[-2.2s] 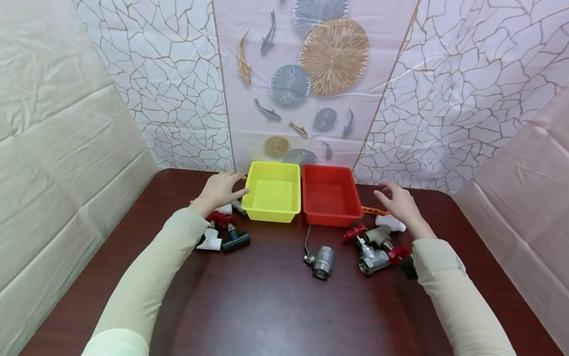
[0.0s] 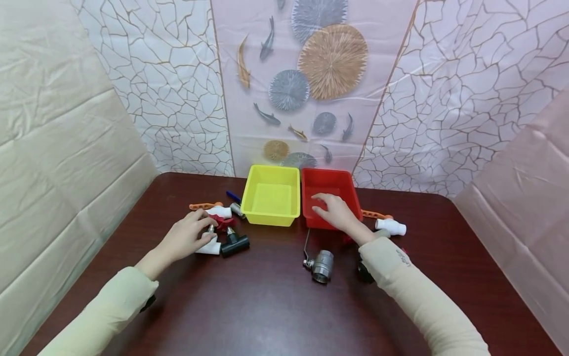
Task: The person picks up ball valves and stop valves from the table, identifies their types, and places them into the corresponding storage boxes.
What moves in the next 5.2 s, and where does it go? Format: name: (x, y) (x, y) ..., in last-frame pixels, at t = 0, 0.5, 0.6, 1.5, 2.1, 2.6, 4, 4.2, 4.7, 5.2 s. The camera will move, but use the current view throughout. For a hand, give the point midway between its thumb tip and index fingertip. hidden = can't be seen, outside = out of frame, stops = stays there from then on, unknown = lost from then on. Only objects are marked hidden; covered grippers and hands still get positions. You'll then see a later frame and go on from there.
white stop valve with red handwheel: (211, 243) (211, 243) (211, 243) (213, 241) (209, 239) (209, 234) (259, 194) (263, 188) (271, 174) (276, 170)
left hand: (223, 230) (225, 236) (225, 237) (230, 246) (224, 248) (223, 243) (271, 204) (275, 199) (282, 184) (287, 181)
right hand: (318, 202) (309, 198) (308, 197) (299, 194) stops

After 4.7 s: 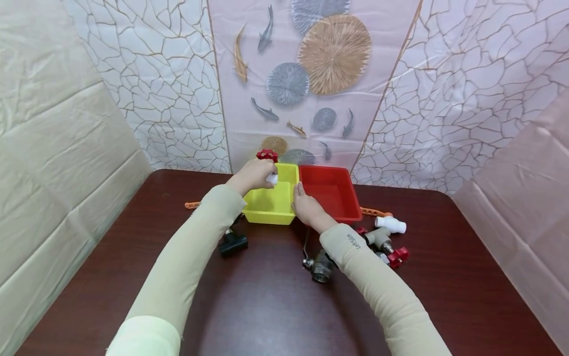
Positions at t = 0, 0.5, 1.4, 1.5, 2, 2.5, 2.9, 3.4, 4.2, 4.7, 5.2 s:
white stop valve with red handwheel: (269, 172) (275, 167) (274, 172) (274, 174) (270, 180) (266, 185) stops
left hand: (281, 182) (286, 178) (285, 183) (283, 185) (279, 191) stops

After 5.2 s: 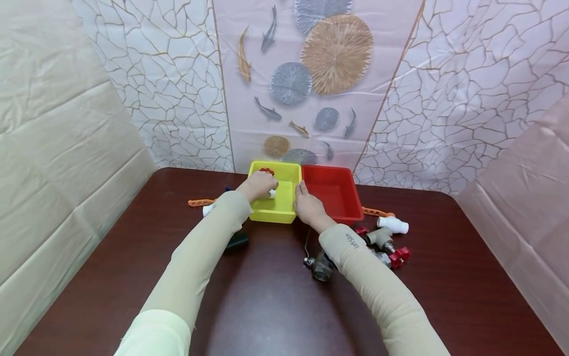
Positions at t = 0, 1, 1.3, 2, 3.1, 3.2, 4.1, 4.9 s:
left hand: (278, 193) (271, 188) (267, 191) (253, 193) (214, 204) (212, 206) (201, 216) (204, 220)
right hand: (301, 193) (298, 196) (295, 197) (275, 209) (246, 232) (244, 233) (231, 239) (230, 245)

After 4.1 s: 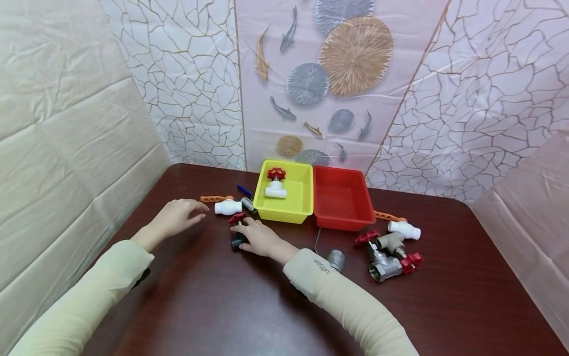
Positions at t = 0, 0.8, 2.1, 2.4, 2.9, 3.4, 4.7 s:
black stop valve with red handwheel: (239, 234) (240, 234) (256, 226) (266, 224) (278, 222) (293, 223) (310, 199)
left hand: (213, 212) (216, 216) (231, 209) (240, 205) (249, 195) (259, 187) (266, 191)
right hand: (242, 237) (241, 242) (258, 236) (266, 234) (279, 233) (294, 234) (309, 210)

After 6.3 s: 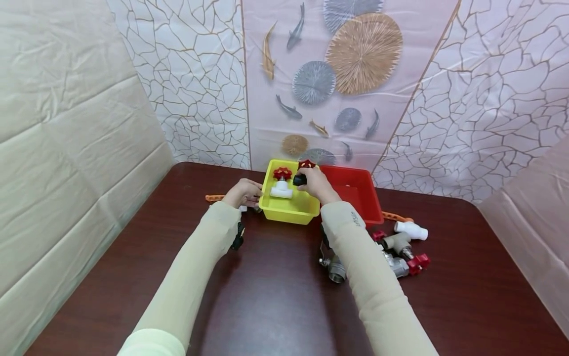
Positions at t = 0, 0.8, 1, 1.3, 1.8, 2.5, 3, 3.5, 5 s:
black stop valve with red handwheel: (302, 176) (298, 178) (297, 179) (296, 180) (295, 182) (296, 183) (294, 185) (294, 185) hidden
right hand: (302, 182) (301, 184) (302, 184) (302, 185) (301, 185) (300, 188) (293, 190) (292, 194) unknown

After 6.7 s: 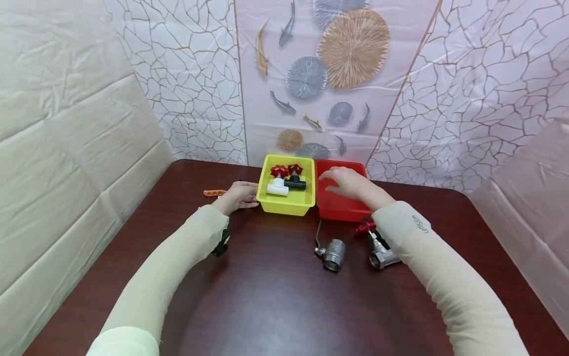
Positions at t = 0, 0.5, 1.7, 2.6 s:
left hand: (266, 188) (261, 190) (348, 219) (405, 246)
right hand: (328, 185) (351, 190) (411, 201) (449, 203)

